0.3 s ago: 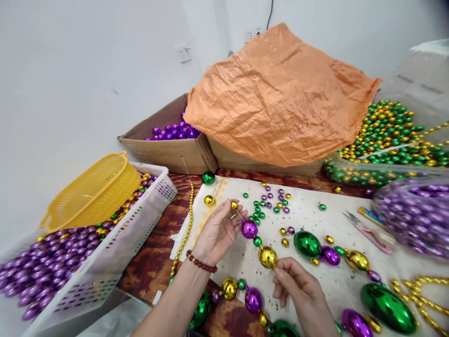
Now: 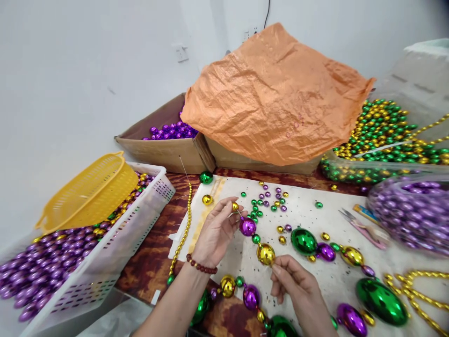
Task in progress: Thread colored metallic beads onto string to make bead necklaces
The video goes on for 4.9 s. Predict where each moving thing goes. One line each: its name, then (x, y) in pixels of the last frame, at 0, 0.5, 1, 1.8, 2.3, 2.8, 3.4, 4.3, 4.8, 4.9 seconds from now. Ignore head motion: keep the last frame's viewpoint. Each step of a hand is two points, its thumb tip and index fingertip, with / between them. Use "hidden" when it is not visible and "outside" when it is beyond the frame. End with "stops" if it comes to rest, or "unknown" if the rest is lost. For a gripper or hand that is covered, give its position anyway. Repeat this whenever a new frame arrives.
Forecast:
multicolored bead necklace: (295, 298) (295, 298) (295, 298) (287, 298) (288, 313) (286, 307) (281, 301) (279, 286) stops
long thin beading needle: (253, 234) (258, 240) (282, 207) (314, 184) (440, 117) (371, 141) (322, 158) (236, 222) (222, 229) (223, 227)
medium purple bead: (248, 227) (252, 218) hidden hidden hidden (296, 252) (245, 244) stops
medium gold bead: (266, 255) (262, 249) (268, 251) (283, 255) (279, 259) (292, 287) (262, 270) hidden hidden hidden
small green bead: (256, 239) (254, 231) hidden hidden hidden hidden (252, 258) hidden hidden hidden
small gold bead: (235, 206) (249, 202) hidden hidden hidden hidden hidden (235, 238) stops
large green bead: (206, 177) (206, 177) (206, 177) (206, 177) (206, 177) (206, 177) (206, 177) (206, 179) (203, 187) (202, 194)
left hand: (233, 204)/(237, 200) (249, 201)/(255, 196) (286, 216)/(285, 194) (292, 223)/(299, 235) (307, 202)/(317, 202) (307, 240)/(313, 237) (245, 238)/(245, 238) (209, 168)/(200, 175) (205, 188)/(204, 175) (200, 195)/(203, 181)
right hand: (275, 264)/(274, 275) (271, 257)/(271, 259) (286, 204)/(283, 209) (316, 193)/(306, 194) (394, 168)/(378, 167) unknown

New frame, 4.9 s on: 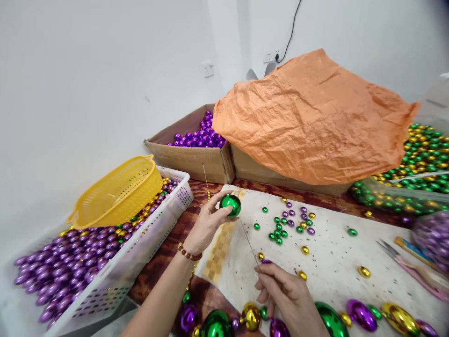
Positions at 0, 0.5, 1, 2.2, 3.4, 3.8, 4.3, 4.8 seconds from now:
long thin beading needle: (249, 243) (248, 246) (248, 246) (256, 252) (245, 247) (256, 236) (252, 240) (255, 247)
large green bead: (230, 205) (226, 206) (227, 208) (261, 258) (268, 266) (272, 255) (262, 257) (265, 259)
small light purple bead: hidden hidden hidden hidden (293, 210) (270, 199) (236, 207) (246, 223)
left hand: (231, 206)/(231, 191) (219, 199)/(229, 199) (218, 202)/(228, 199) (234, 225)/(243, 219) (293, 224)/(294, 221) (273, 203)/(273, 199) (234, 208)/(239, 202) (241, 217)/(245, 200)
right hand: (263, 275)/(254, 271) (267, 283)/(258, 277) (267, 282)/(259, 277) (270, 275)/(267, 285) (274, 284)/(272, 295) (277, 274)/(275, 287) (274, 275)/(273, 289) (275, 277)/(274, 293)

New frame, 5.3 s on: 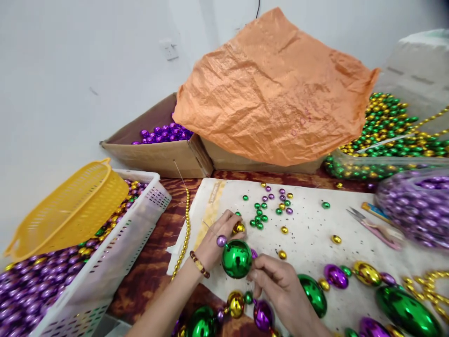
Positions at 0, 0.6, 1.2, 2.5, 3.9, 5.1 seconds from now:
multicolored bead necklace: (291, 307) (291, 307) (291, 307) (291, 307) (291, 307) (293, 318)
long thin beading needle: (228, 249) (218, 236) (218, 235) (218, 235) (217, 234) (220, 178)
large green bead: (236, 259) (229, 249) (227, 249) (227, 248) (223, 243) (223, 249)
small light purple bead: (222, 242) (215, 232) (213, 232) (213, 232) (211, 232) hidden
medium gold bead: (239, 227) (188, 210) (189, 205) (184, 207) (204, 223) (230, 230)
left hand: (245, 233)/(246, 225) (181, 210)/(189, 204) (183, 206)/(188, 203) (181, 211)/(182, 199) (193, 217)/(196, 218) (218, 224)/(225, 219)
right hand: (253, 269)/(253, 284) (241, 262)/(243, 273) (240, 262)/(242, 272) (238, 260)/(241, 272) (241, 249)/(240, 258) (230, 207)/(231, 216)

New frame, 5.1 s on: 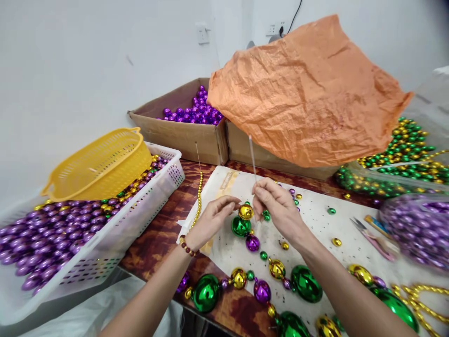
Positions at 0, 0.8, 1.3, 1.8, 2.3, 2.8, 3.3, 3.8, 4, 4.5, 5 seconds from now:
multicolored bead necklace: (288, 298) (278, 288) (278, 288) (278, 288) (278, 288) (278, 288) (278, 288) (271, 287) (269, 286) (280, 287) (275, 295)
long thin beading needle: (253, 161) (265, 140) (231, 205) (222, 221) (224, 221) (221, 221) (216, 208) (221, 188) (265, 168) (354, 176) (321, 218)
medium gold bead: (246, 212) (223, 247) (223, 247) (223, 247) (223, 247) (223, 247) (223, 247) (223, 247) (216, 238) (217, 223) (219, 212)
small green bead: hidden hidden (209, 191) (200, 194) (204, 196) (203, 196) (218, 215) (218, 219) (217, 216) (215, 209) (214, 203)
right hand: (258, 188)/(256, 196) (262, 178)/(256, 174) (239, 228)/(234, 230) (236, 243)/(231, 248) (238, 244)/(233, 248) (237, 244)/(231, 248) (222, 221)/(226, 202) (227, 187)/(227, 193) (257, 176)/(255, 180) (354, 202)/(349, 200) (318, 215)/(315, 211)

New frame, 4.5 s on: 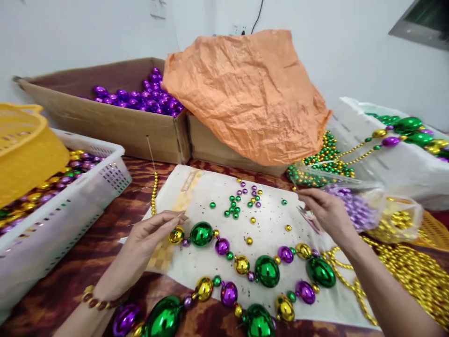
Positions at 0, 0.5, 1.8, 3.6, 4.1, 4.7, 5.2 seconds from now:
multicolored bead necklace: (246, 286) (242, 299) (219, 284) hidden (239, 276) (230, 282) (229, 280)
long thin beading needle: (300, 174) (278, 212) hidden hidden hidden hidden hidden
medium gold bead: (177, 236) (173, 225) stops
small green bead: (168, 223) (161, 217) stops
pink thread snips: (310, 220) hidden hidden (314, 215) (309, 216) (261, 198) (179, 200)
left hand: (177, 223)/(182, 220) (170, 218)/(176, 222) (152, 190)/(157, 192) unknown
right hand: (301, 196)/(297, 194) (276, 210)/(273, 206) (181, 170)/(177, 179) (315, 209)/(314, 214) (308, 217)/(308, 217) (263, 205)/(262, 193) (184, 203)/(186, 202)

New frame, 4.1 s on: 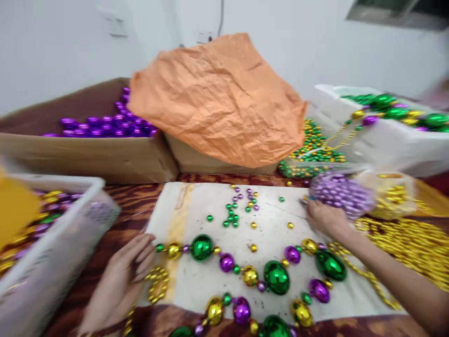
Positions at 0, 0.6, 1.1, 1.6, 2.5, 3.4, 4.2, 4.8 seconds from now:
multicolored bead necklace: (249, 290) (234, 301) (232, 299) (233, 298) (230, 305) (226, 304) (225, 305) (199, 305)
large green bead: (202, 247) (202, 247) (202, 247) (202, 247) (202, 247) (204, 253) (204, 252) (201, 264)
medium gold bead: (173, 251) (173, 251) (173, 251) (173, 251) (173, 251) (171, 252) (170, 253) (171, 260)
small green bead: (160, 248) (160, 248) (160, 248) (160, 248) hidden (154, 245) (145, 255) (139, 264)
pink thread snips: (310, 210) (254, 205) (164, 225) (232, 196) (290, 233) stops
left hand: (154, 239)/(151, 245) (144, 243)/(145, 248) (143, 242)/(146, 247) (141, 249)/(144, 249) (158, 241)/(162, 245) (127, 242)/(126, 244) (144, 243)/(149, 246) (144, 253)/(148, 252)
right hand: (310, 211)/(310, 210) (261, 210)/(259, 197) (181, 223)/(183, 221) (241, 200)/(242, 197) (244, 221)/(244, 227) (159, 226)/(161, 230) (155, 250)/(158, 253) (151, 266)/(163, 269)

